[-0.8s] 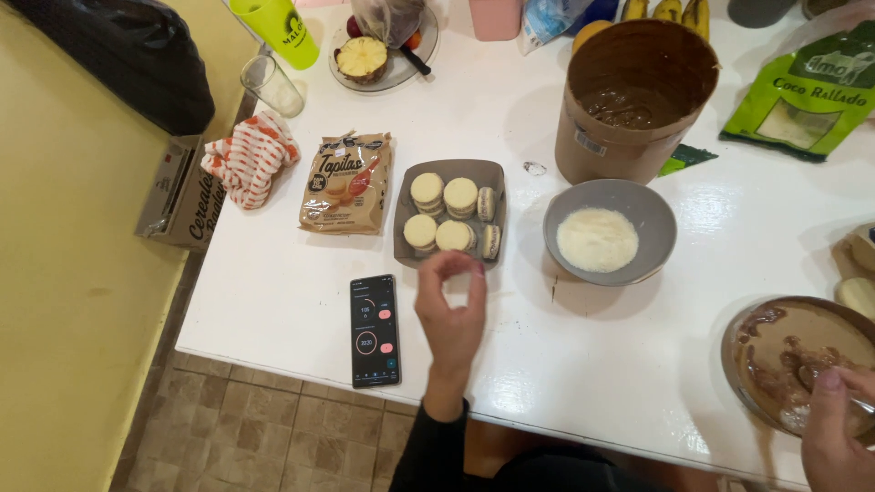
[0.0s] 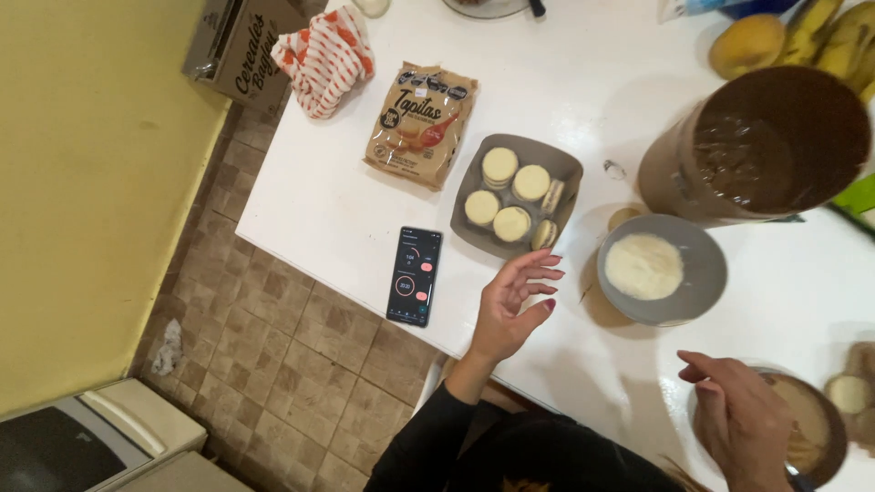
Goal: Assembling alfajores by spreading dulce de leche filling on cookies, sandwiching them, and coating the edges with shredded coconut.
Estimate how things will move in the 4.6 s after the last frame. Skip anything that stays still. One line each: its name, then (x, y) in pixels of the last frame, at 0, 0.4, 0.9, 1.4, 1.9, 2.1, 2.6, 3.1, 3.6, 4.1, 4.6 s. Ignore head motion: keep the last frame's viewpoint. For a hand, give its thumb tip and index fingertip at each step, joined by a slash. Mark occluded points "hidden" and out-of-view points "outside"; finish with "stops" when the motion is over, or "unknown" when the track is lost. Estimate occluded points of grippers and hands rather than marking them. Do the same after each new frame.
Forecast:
gray bowl of shredded coconut: (662, 269) (662, 269) (662, 269) (662, 269) (662, 269) (662, 269) (647, 283) (627, 315) stops
round pale cookie: (625, 219) (625, 219) (625, 219) (625, 219) (625, 219) (625, 219) (625, 219) (621, 240) (658, 237) (622, 230) hidden
left hand: (555, 307)/(548, 259) (497, 418)/(519, 299) unknown
right hand: (710, 387)/(684, 362) (697, 390)/(675, 367) (520, 383)/(516, 364) (431, 301)/(446, 292) (737, 337)/(718, 343) (818, 289)/(787, 322) (700, 312)/(701, 294) (724, 367)/(716, 366) (806, 387)/(832, 404) (860, 362)/(849, 394) (784, 304)/(789, 316)

